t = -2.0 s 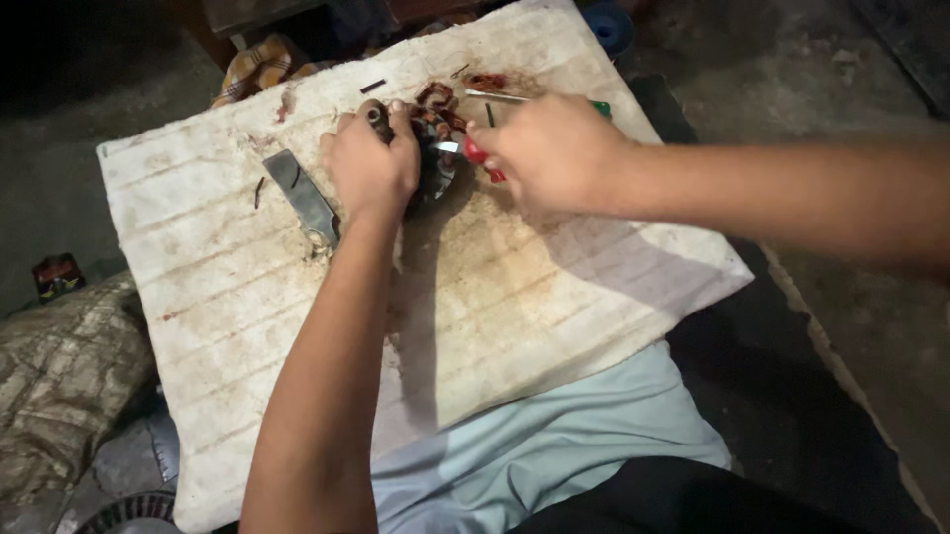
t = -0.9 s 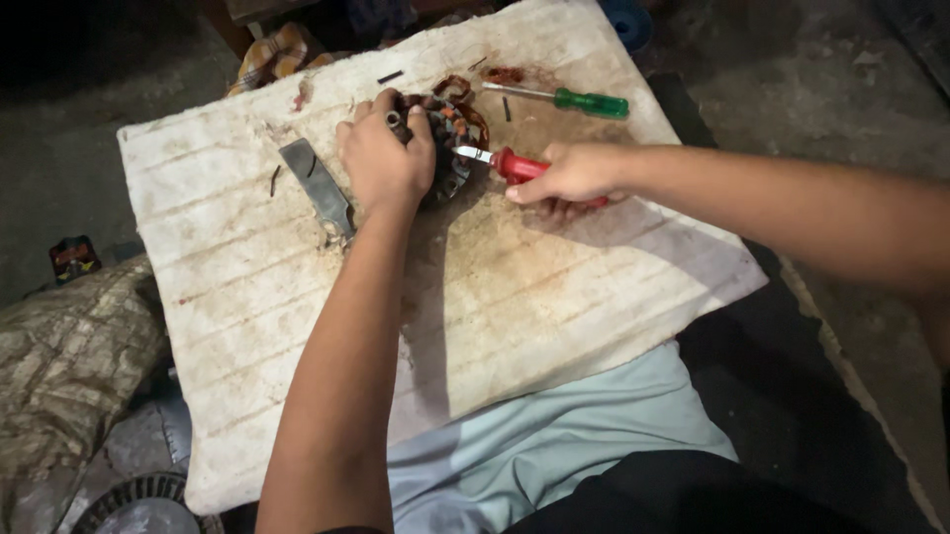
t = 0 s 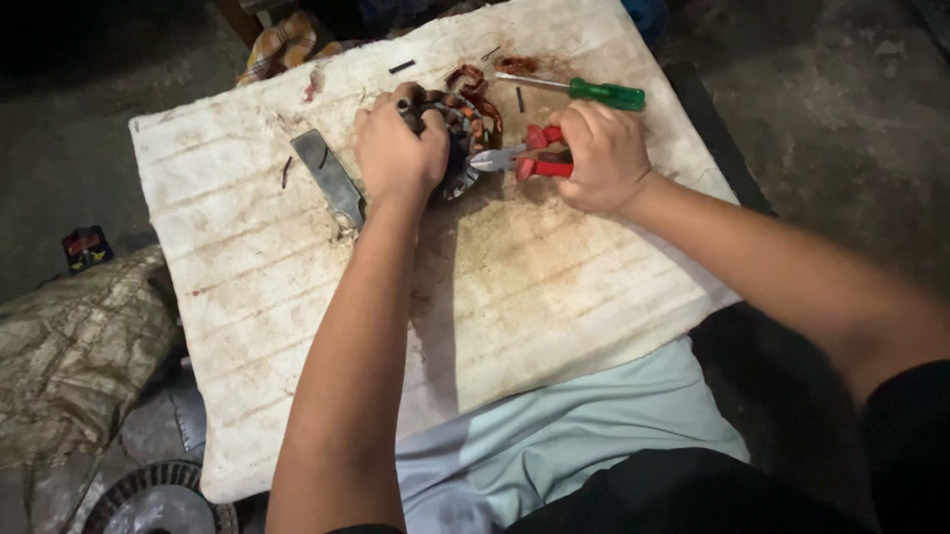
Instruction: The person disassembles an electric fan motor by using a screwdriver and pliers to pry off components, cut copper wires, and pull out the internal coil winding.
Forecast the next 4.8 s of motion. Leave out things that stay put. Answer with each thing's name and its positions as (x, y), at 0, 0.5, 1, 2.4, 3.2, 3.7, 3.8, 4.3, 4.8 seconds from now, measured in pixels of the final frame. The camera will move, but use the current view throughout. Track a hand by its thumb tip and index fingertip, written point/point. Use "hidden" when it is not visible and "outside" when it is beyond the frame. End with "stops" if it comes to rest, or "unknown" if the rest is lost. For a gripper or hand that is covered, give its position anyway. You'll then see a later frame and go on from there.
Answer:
fan motor stator with shaft and copper windings: (457, 142) (455, 145) (448, 143) (435, 118) (449, 119) (438, 123) (434, 120) (441, 122) (435, 118)
red-handled cutting pliers: (537, 154) (620, 99) (542, 127) (574, 127) stops
left hand: (430, 114)/(421, 95) (425, 115)/(407, 85) (424, 117)/(410, 87) (399, 112)/(399, 58) (419, 116)/(416, 59) (408, 113)/(411, 59) (402, 113)/(404, 62) (414, 117)/(419, 62) (408, 111)/(413, 56)
right hand: (550, 156)/(560, 129) (589, 103)/(616, 72) (536, 144)/(556, 99) (479, 133)/(473, 119) (490, 127)/(475, 126) (478, 130)/(481, 124) (475, 133)/(478, 131) (490, 131)/(491, 121) (482, 129)/(489, 119)

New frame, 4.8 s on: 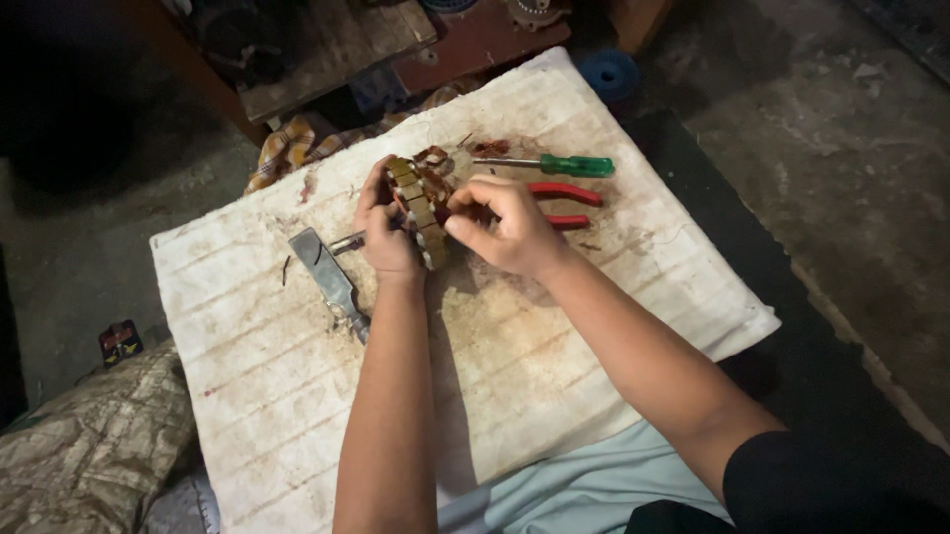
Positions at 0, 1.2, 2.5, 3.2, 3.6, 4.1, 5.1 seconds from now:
right hand: (450, 223)/(457, 212) (439, 217)/(433, 206) (444, 227)/(441, 225) (446, 218)/(451, 204) (453, 213)/(445, 201) (446, 223)/(438, 191) (456, 207)/(432, 195)

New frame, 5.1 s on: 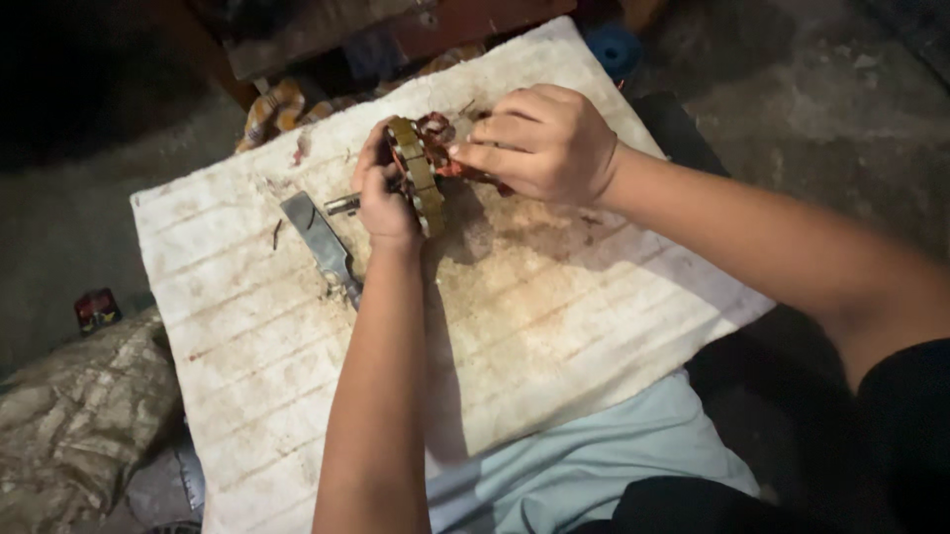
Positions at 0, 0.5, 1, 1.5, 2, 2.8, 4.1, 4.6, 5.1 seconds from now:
bundle of copper winding wire: (454, 166) (457, 167) (462, 155) (458, 159) (452, 165) (451, 163) (448, 164) (456, 127) (465, 86)
right hand: (473, 166)/(452, 150) (470, 182)/(491, 157) (463, 196)/(452, 110) (446, 181)/(460, 169) (461, 157)/(472, 175) (462, 150)/(472, 167) (485, 147)/(457, 158) (451, 102)/(464, 154) (462, 70)/(475, 115)

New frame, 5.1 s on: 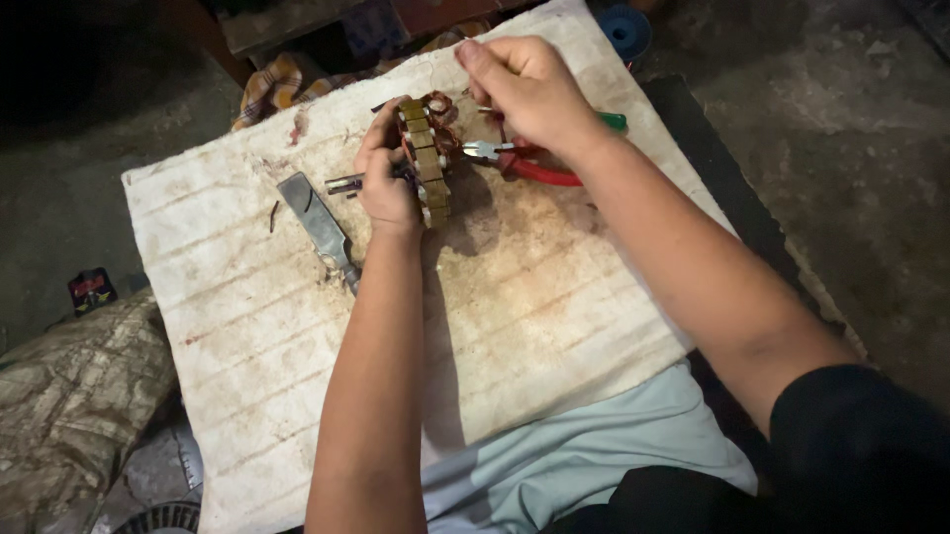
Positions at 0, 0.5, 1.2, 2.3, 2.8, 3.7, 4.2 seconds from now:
fan motor stator with shaft and copper windings: (423, 160) (425, 161) (413, 192) (413, 198) stops
red-handled cutting pliers: (527, 162) (527, 162) (530, 166) (530, 171) (524, 169) (579, 57) (527, 143)
bundle of copper winding wire: (471, 67) (473, 129) stops
left hand: (395, 154)/(400, 102) (396, 155)/(400, 104) (407, 170)/(429, 138) (415, 170)/(399, 155) stops
right hand: (467, 51)/(480, 99) (519, 93)/(511, 82) (549, 198)/(568, 177) (573, 205)/(527, 167) (561, 222)/(496, 169) (582, 77)/(571, 89) (526, 151)/(534, 149)

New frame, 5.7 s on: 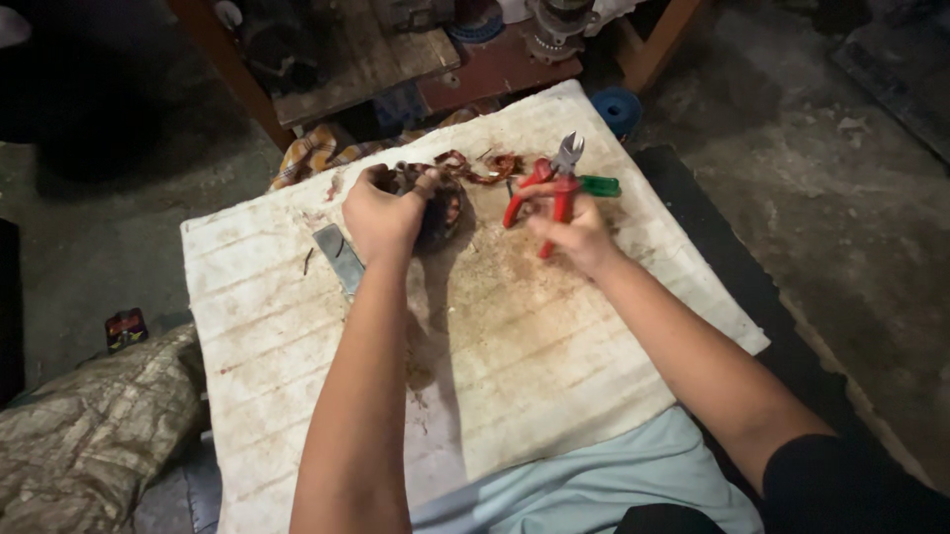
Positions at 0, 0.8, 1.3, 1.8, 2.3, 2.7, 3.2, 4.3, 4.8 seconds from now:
red-handled cutting pliers: (551, 190) (513, 222) (517, 230) (516, 216) (518, 221) (521, 227) (520, 221) (515, 218) (514, 232)
left hand: (434, 173)/(387, 174) (427, 187)/(386, 158) (427, 189)/(387, 162) (424, 192)/(385, 160) stops
right hand: (537, 211)/(526, 195) (554, 243)/(494, 230) (549, 237)/(507, 246) (528, 236)/(509, 243) (509, 233)/(526, 241) (512, 246)/(528, 251) (510, 235)/(522, 236) (518, 261)/(541, 227) (553, 256)/(543, 235)

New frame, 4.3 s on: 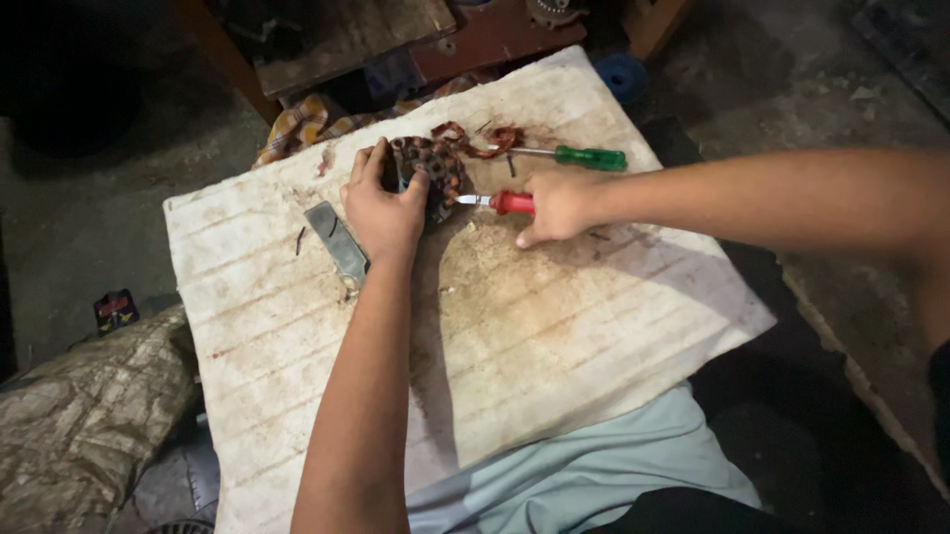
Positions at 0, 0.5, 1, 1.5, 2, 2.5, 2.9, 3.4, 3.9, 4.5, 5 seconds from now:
red-handled cutting pliers: (517, 203) (515, 218) (525, 201) (518, 200) (522, 218) (515, 219) (511, 232) (526, 234) (517, 215) stops
right hand: (519, 249)/(543, 213) (556, 244)/(545, 222) (554, 234)/(527, 229) (553, 229)/(519, 228) (560, 246)/(518, 250) (553, 247)/(512, 251) (542, 254)/(515, 252) (552, 264)/(509, 252) (550, 245)/(515, 244) (544, 233)/(515, 234) (490, 243)/(531, 248)

